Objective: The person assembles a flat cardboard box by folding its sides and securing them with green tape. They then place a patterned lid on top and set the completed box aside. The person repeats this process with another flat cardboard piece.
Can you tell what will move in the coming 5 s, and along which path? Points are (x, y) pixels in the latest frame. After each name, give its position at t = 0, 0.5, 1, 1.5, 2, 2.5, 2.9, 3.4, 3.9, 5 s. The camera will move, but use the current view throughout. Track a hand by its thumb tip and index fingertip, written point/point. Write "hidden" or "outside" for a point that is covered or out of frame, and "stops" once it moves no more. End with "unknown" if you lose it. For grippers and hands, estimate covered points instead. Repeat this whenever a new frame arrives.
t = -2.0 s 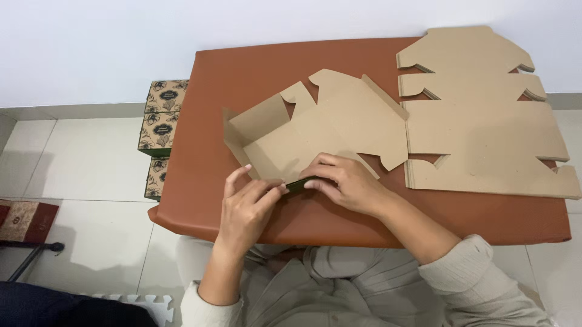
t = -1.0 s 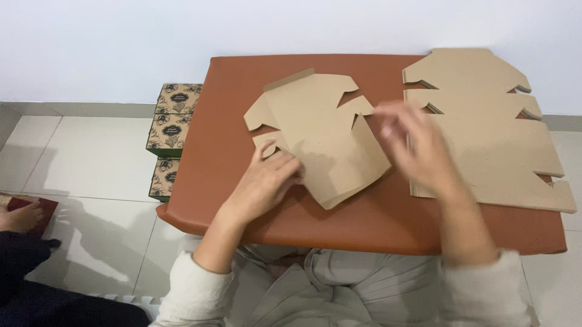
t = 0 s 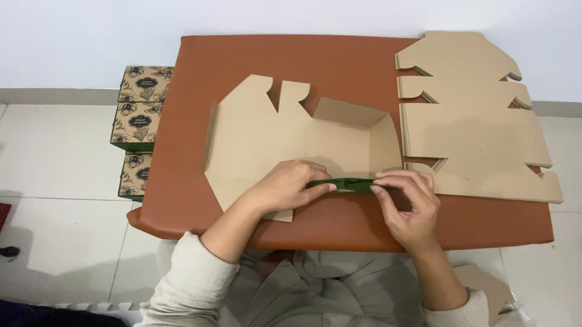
brown and green folding cardboard box: (296, 145) (294, 149) (293, 149) (298, 150) (300, 150) (306, 152) (305, 154) (303, 155) (297, 174) (307, 150)
left hand: (330, 186)/(330, 193) (338, 184)/(337, 189) (339, 183)/(338, 188) (341, 186)/(341, 187) (341, 189)/(343, 188) (343, 192)/(345, 190) (350, 198)/(346, 197) (347, 199)/(347, 195) (228, 254)/(223, 272) (306, 227)/(306, 222)
right hand: (373, 184)/(375, 184) (367, 184)/(365, 185) (367, 185)/(366, 185) (374, 188)/(374, 185) (383, 189)/(385, 190) (391, 186)/(395, 186) (372, 192)/(374, 191) (370, 196)/(364, 192) (348, 254)/(353, 231) (373, 118)/(379, 111)

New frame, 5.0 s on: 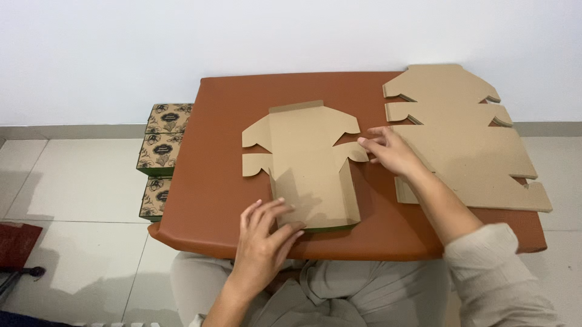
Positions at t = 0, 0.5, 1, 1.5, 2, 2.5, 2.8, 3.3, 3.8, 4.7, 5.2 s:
brown and green folding cardboard box: (303, 166) (310, 159) (309, 165) (310, 163) (310, 164) (312, 164) (311, 164) (311, 164) (318, 162) (323, 162) (323, 163)
left hand: (301, 231)/(301, 226) (299, 225)/(302, 221) (349, 218)/(342, 203) (343, 220)/(341, 221) (339, 215)/(338, 213) (337, 216)/(337, 208) (337, 215)/(337, 210) (340, 214)/(335, 200) (337, 197)/(330, 203) (343, 204)/(345, 193) (345, 213)/(348, 178)
right hand: (361, 138)/(368, 132) (363, 169)/(365, 162) (356, 185)/(355, 183) (356, 177)/(359, 180) (348, 186)/(349, 184) (348, 186)/(351, 186) (353, 186)/(355, 183) (348, 192)/(350, 190) (344, 194)/(343, 192) (346, 185)/(351, 180) (348, 187)/(353, 181)

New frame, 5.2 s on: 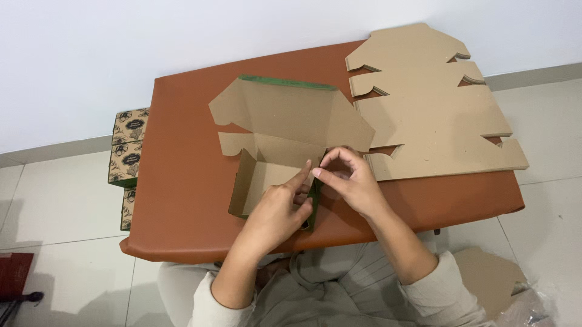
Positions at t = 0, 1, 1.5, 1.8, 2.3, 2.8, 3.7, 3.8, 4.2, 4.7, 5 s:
brown and green folding cardboard box: (285, 153) (283, 155) (286, 156) (285, 157) (284, 155) (282, 157) (285, 154) (285, 154) (281, 157) (277, 160) (275, 170)
left hand: (309, 203)/(311, 165) (302, 221)/(311, 195) (306, 206)/(311, 186) (301, 206)/(308, 186) (295, 220)/(307, 178) (298, 222)/(307, 174) (298, 203)/(304, 189) (298, 203)/(305, 191) (302, 202)/(302, 193) (296, 217)/(303, 197) (212, 219)/(234, 195)
right hand: (315, 173)/(321, 166) (314, 175)/(318, 182) (320, 178)/(320, 183) (319, 182)/(319, 186) (312, 180)/(316, 188) (313, 183)/(315, 190) (325, 193)/(310, 182) (336, 188)/(315, 188) (323, 195)/(307, 194) (309, 219)/(306, 179) (288, 243)/(298, 184)

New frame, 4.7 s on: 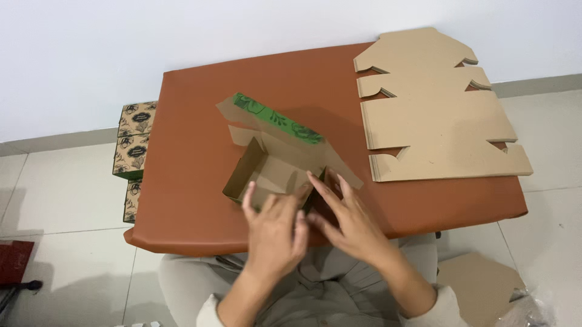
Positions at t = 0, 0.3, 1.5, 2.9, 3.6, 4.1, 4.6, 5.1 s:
brown and green folding cardboard box: (283, 156) (280, 166) (265, 150) (252, 146) (269, 148) (267, 155) (267, 153) (271, 152)
left hand: (300, 212)/(308, 193) (216, 211)/(239, 189) (242, 208)/(245, 212) (230, 182)/(202, 161) (221, 157)/(228, 153) (229, 154)/(225, 151) (228, 148)/(231, 150) (231, 152)/(234, 158)
right hand: (312, 216)/(310, 176) (290, 239)/(302, 180) (292, 197)/(279, 192) (316, 136)/(307, 140) (311, 116)/(307, 129) (304, 133)/(301, 135) (296, 128)/(301, 140) (299, 129)/(306, 137)

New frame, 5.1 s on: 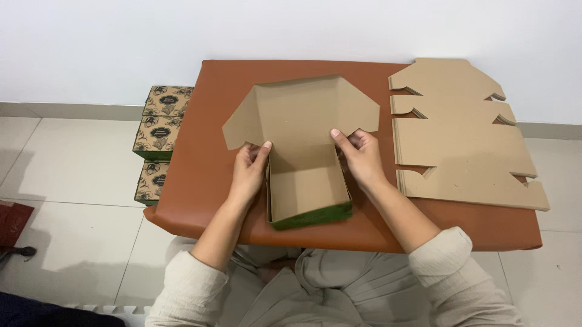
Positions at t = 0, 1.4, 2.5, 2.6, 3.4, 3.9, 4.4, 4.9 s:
brown and green folding cardboard box: (304, 153) (300, 150) (285, 141) (285, 142) (285, 145) (286, 144) (285, 144) (278, 140)
left hand: (265, 147)/(266, 153) (258, 168)/(262, 168) (275, 183)/(271, 181) (274, 182)/(271, 179) (278, 180)/(277, 179) (284, 185)/(282, 185) (281, 192)/(288, 180) (278, 182)/(285, 177)
right hand: (336, 134)/(340, 144) (274, 232)/(291, 203) (317, 206)/(318, 207) (317, 205)/(316, 204) (312, 201)/(307, 202) (314, 203)/(304, 196) (310, 212)/(300, 193) (305, 209)/(293, 189)

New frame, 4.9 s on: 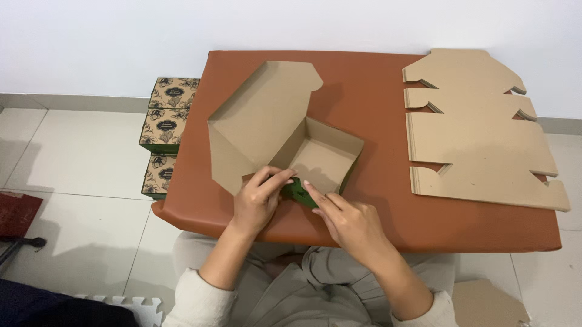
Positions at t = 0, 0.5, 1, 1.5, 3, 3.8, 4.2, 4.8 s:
left hand: (288, 180)/(295, 175) (288, 184)/(288, 184) (289, 183)/(291, 181) (289, 186)/(295, 182) (287, 189)/(290, 192) (278, 190)/(294, 182) (279, 186)/(285, 190) (281, 188)/(291, 184)
right hand: (317, 208)/(305, 187) (316, 208)/(305, 192) (316, 209)/(301, 192) (315, 209)/(301, 190) (318, 205)/(318, 211) (316, 203)/(309, 192) stops

